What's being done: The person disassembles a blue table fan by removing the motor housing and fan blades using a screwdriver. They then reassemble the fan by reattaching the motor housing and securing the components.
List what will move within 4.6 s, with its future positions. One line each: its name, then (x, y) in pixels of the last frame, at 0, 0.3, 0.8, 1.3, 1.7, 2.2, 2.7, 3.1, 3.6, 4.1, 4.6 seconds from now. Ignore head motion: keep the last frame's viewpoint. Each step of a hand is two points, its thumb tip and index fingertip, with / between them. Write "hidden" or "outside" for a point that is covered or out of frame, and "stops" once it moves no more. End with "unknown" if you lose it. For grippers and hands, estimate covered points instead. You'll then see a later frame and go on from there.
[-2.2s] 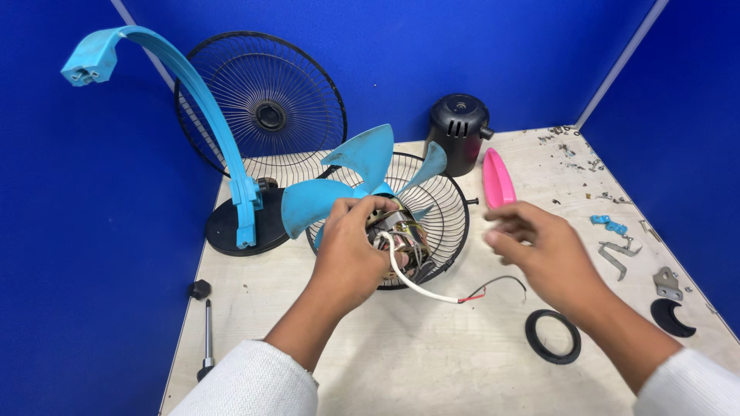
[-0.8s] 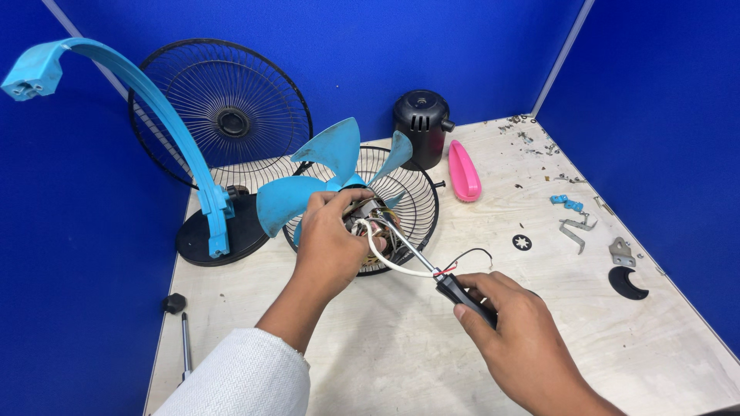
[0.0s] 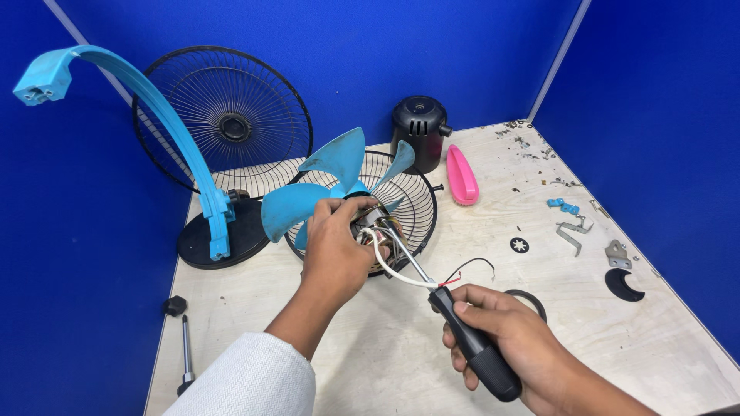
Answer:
fan motor with blue blades and wires: (360, 209) (358, 208) (356, 208) (357, 205) (358, 207) (358, 209) (356, 207) (364, 203) (356, 214) (346, 218) (343, 218)
large black-handled screwdriver: (450, 309) (447, 306) (444, 309) (442, 306) (436, 309) (432, 311) (435, 307) (443, 306) (418, 326) (414, 324) (411, 324)
left hand: (388, 256)/(375, 205) (387, 253)/(373, 205) (385, 253)/(373, 202) (386, 252)/(374, 204) (384, 252)/(374, 203) (381, 252)/(374, 205) (381, 255)/(372, 205) (386, 251)/(377, 197) (380, 267)/(370, 213) (372, 270)/(362, 215) (371, 270)/(361, 216)
right hand: (453, 301)/(442, 313) (448, 301)/(453, 320) (451, 288)/(435, 310) (439, 286)/(434, 305) (425, 295)/(426, 305) (430, 292)/(422, 315) (431, 285)/(419, 302) (452, 255)/(438, 300) (435, 334)/(416, 338) (426, 336)/(416, 339) (418, 332)/(402, 338)

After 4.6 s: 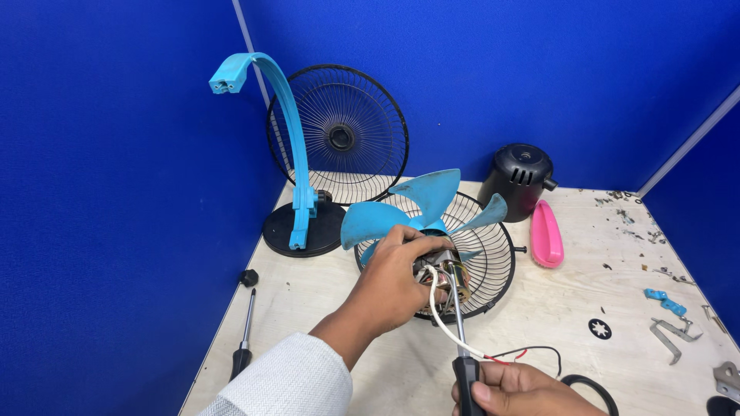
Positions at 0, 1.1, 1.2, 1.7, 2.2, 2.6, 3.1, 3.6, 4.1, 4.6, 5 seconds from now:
fan motor with blue blades and wires: (432, 246) (436, 246) (435, 246) (436, 245) (435, 244) (441, 245) (441, 242) (441, 239) (443, 236) stops
large black-handled screwdriver: (467, 372) (469, 371) (470, 372) (469, 368) (491, 364) (501, 367) (493, 361) (495, 359) (500, 359) (494, 351) (493, 346)
left hand: (447, 304)/(450, 249) (452, 299)/(454, 247) (451, 304)/(453, 248) (450, 303)/(454, 247) (448, 296)/(454, 244) (453, 292)/(459, 244) (453, 292)/(458, 242) (452, 291)/(457, 238) (456, 291)/(454, 234) (457, 281)/(447, 231) (456, 279)/(448, 228)
right hand: (473, 383)/(453, 383) (484, 356)/(457, 360) (479, 354)/(455, 357) (477, 354)/(454, 356) (495, 345)/(477, 341) (508, 343)/(490, 346) (493, 336)/(474, 341) (478, 342)/(478, 341) (481, 339)/(489, 350) (480, 343)/(472, 337) (487, 325)/(475, 328)

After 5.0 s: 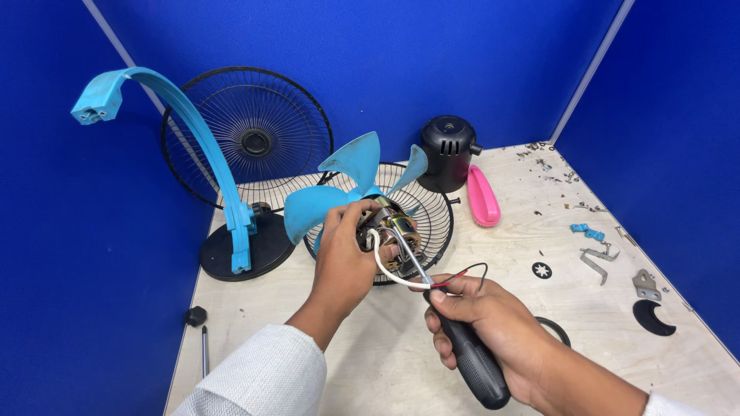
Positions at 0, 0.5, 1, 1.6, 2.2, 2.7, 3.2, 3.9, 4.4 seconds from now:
fan motor with blue blades and wires: (373, 213) (377, 215) (368, 218) (367, 228) (370, 217) (376, 215) (387, 217) (380, 209) (376, 203)
large black-handled screwdriver: (442, 307) (455, 300) (468, 298) (425, 290) (426, 251) (431, 251) (446, 250) (449, 249) (478, 315)
left hand: (397, 255)/(379, 208) (395, 264)/(373, 189) (391, 258)/(345, 192) (337, 277)/(335, 227) (387, 257)/(368, 202) (394, 269)/(382, 207) (390, 270)/(390, 209) (399, 255)/(379, 210) (389, 242)/(379, 195)
right hand: (432, 290)/(423, 295) (441, 285)/(438, 295) (454, 263)/(445, 288) (403, 241)/(403, 266) (373, 243)/(412, 225) (394, 232)/(409, 231) (425, 226)/(426, 235) (422, 240)/(430, 234) (466, 327)/(489, 281)

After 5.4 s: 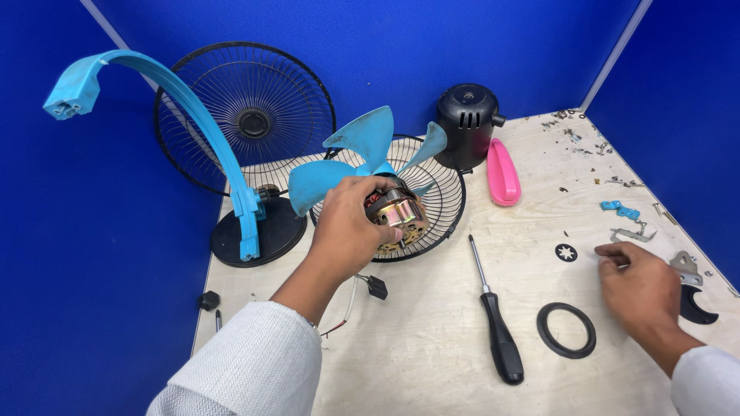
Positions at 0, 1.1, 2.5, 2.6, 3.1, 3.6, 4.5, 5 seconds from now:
fan motor with blue blades and wires: (384, 191) (396, 189) (370, 204) (369, 205) (369, 204) (366, 204) (366, 206) (371, 209)
left hand: (402, 242)/(392, 192) (409, 243)/(393, 188) (390, 258)/(381, 200) (390, 259)/(383, 200) (388, 257)/(383, 199) (387, 257)/(382, 200) (390, 259)/(381, 204) (395, 261)/(387, 206)
right hand: (604, 262)/(602, 251) (617, 229)/(617, 225) (394, 231)/(401, 223) (393, 230)/(400, 221) (396, 233)/(398, 222) (393, 236)/(392, 224) (394, 227)/(401, 201) (401, 232)/(395, 206)

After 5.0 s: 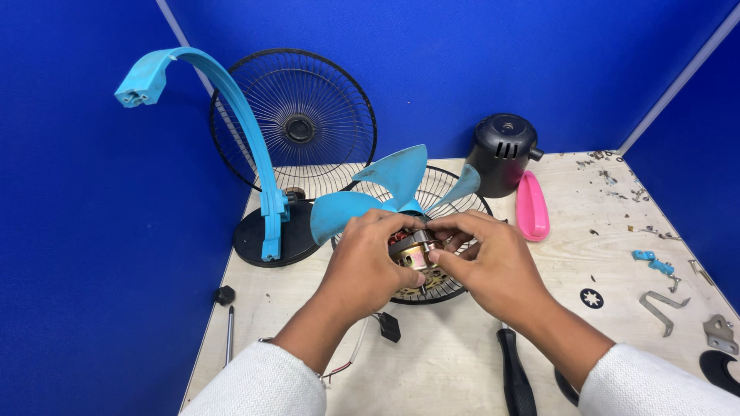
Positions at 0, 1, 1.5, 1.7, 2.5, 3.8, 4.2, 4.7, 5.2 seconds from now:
fan motor with blue blades and wires: (405, 229) (411, 233) (414, 234) (418, 230) (446, 228) (463, 218) (460, 227) (451, 236) (449, 239)
left hand: (422, 285)/(421, 228) (428, 293)/(424, 231) (426, 294)/(428, 228) (426, 288)/(426, 231) (449, 290)/(445, 229) (474, 277)/(467, 216) (472, 290)/(464, 219) (465, 299)/(457, 221) (461, 303)/(454, 229)
right hand: (432, 257)/(429, 229) (435, 256)/(437, 238) (436, 263)/(437, 236) (486, 259)/(488, 241) (669, 360)/(672, 341) outside (527, 223)/(526, 199) (471, 233)/(462, 213) (477, 233)/(457, 206)

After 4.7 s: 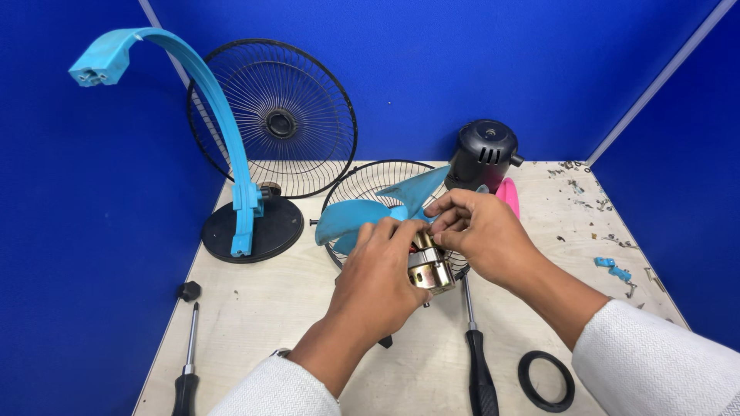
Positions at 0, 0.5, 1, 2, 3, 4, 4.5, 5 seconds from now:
fan motor with blue blades and wires: (416, 240) (414, 244) (410, 243) (413, 246) (412, 241) (411, 219) (403, 209) (401, 205)
large black-handled screwdriver: (475, 343) (475, 343) (475, 343) (475, 343) (475, 343) (492, 339) (470, 311) (469, 306)
left hand: (427, 304)/(423, 226) (423, 308)/(419, 234) (423, 290)/(430, 245) (427, 301)/(435, 245) (427, 295)/(431, 237) (420, 268)/(420, 217) (418, 246)/(411, 202) (411, 248)/(411, 204)
right hand: (437, 238)/(429, 217) (442, 238)/(424, 211) (453, 284)/(445, 246) (437, 284)/(441, 269) (434, 274)/(442, 252) (489, 370)/(508, 337) (469, 349)/(490, 315) (468, 342)/(481, 309)

